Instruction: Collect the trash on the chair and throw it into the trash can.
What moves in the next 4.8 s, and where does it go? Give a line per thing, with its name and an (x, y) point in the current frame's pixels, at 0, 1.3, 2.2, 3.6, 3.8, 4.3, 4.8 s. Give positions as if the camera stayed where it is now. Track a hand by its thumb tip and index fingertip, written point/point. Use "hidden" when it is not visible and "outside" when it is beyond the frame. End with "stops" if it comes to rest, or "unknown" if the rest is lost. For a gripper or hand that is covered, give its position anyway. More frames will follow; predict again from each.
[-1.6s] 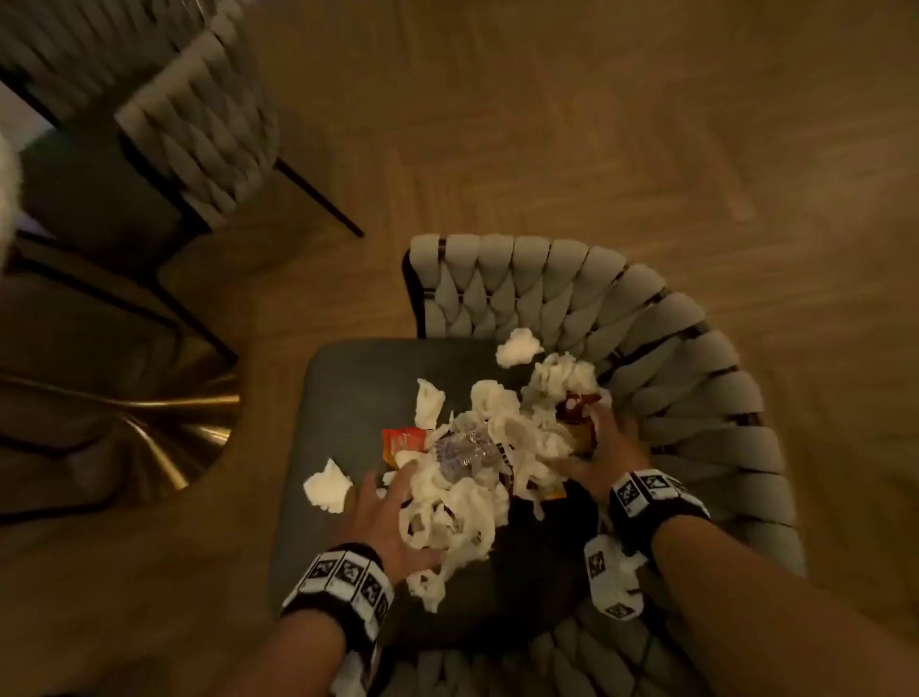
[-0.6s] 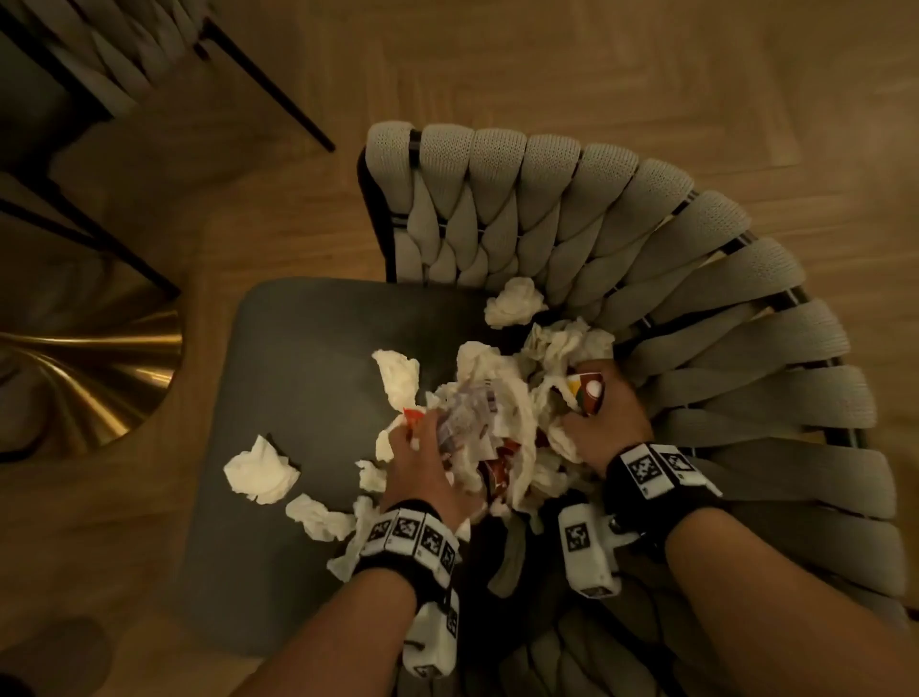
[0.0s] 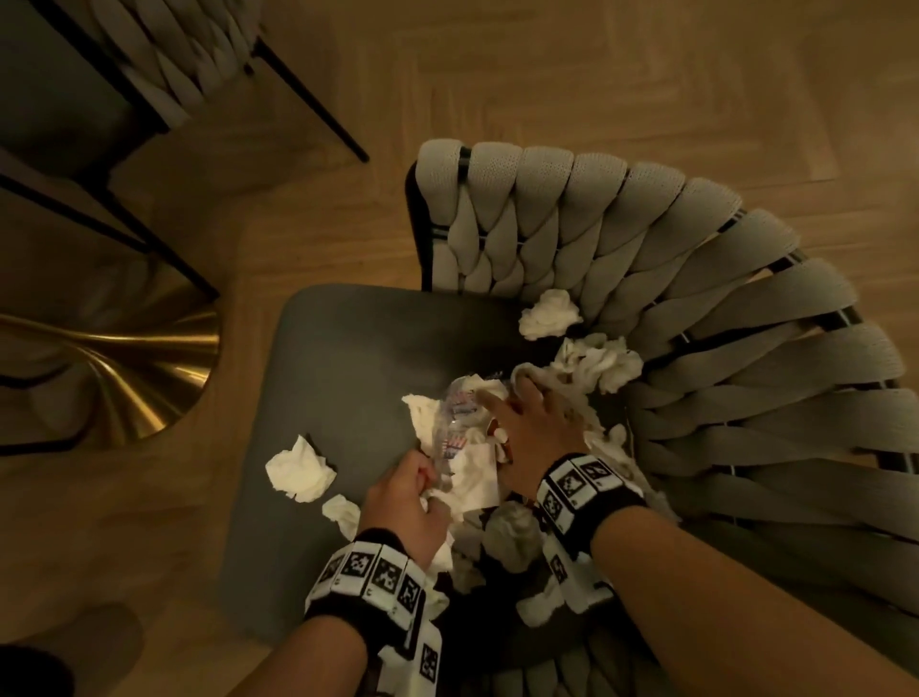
crumpled tissues with orange-red wrapper: (438, 496) outside outside hidden hidden hidden hidden
large bunch of tissues and wrappers: (510, 431) outside outside outside outside outside outside
left hand: (436, 500)/(436, 485) outside outside outside outside outside unknown
right hand: (487, 465)/(483, 391) outside outside outside outside outside unknown

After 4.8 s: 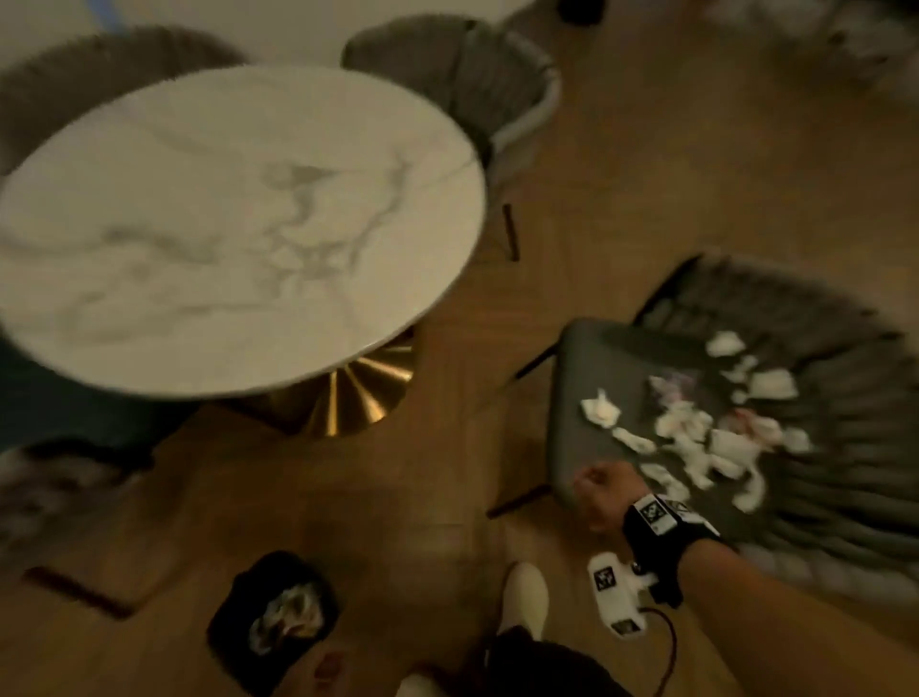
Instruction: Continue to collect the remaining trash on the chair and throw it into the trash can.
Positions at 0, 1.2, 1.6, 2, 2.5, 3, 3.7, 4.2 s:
wad of white tissues: (684, 428) (684, 428) (686, 439) (703, 443) (718, 440) (714, 449) (715, 452) (726, 436)
red-yellow packet with white napkins: (740, 438) (755, 431) (775, 400) (794, 360) (781, 368) (728, 363) (779, 374) (790, 384)

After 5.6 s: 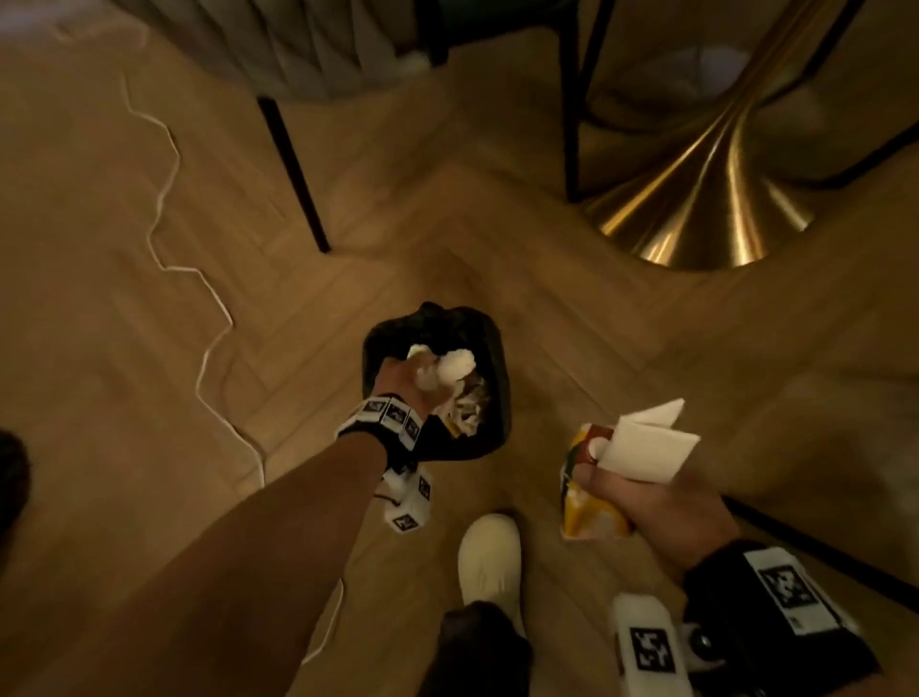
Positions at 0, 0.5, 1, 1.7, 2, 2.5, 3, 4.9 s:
red-yellow packet with white napkins: (625, 467) (455, 382) (447, 392) stops
left hand: (458, 387)/(435, 360) (354, 506)/(359, 485) unknown
right hand: (565, 483)/(587, 448) (413, 387)/(452, 362) unknown

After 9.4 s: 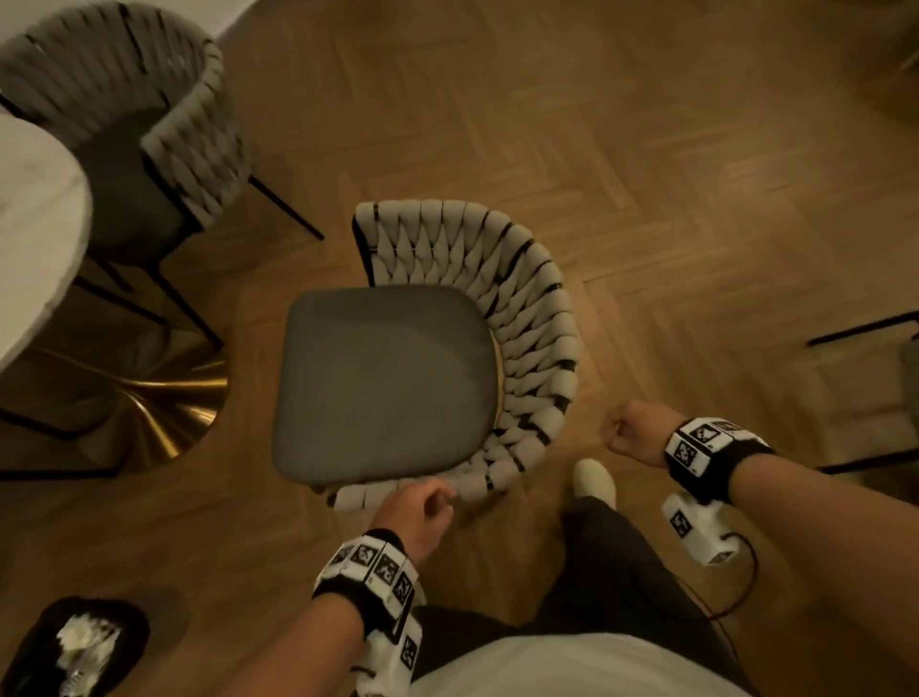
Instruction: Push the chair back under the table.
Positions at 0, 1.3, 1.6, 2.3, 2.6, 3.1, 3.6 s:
gray chair with woven backrest: (428, 366) (380, 429) (352, 453) (243, 462) (227, 444) (226, 445) (184, 439)
left hand: (454, 510)/(461, 498) (536, 428)/(494, 448) (469, 514)/(432, 538) (266, 547)/(231, 583) (220, 533)/(192, 556) (225, 536)/(200, 568) (179, 520)/(161, 550)
right hand: (612, 446)/(612, 452) (536, 379)/(513, 354) (486, 460)/(483, 415) (291, 485)/(314, 436) (252, 474)/(276, 427) (256, 477)/(295, 430) (210, 466)/(246, 420)

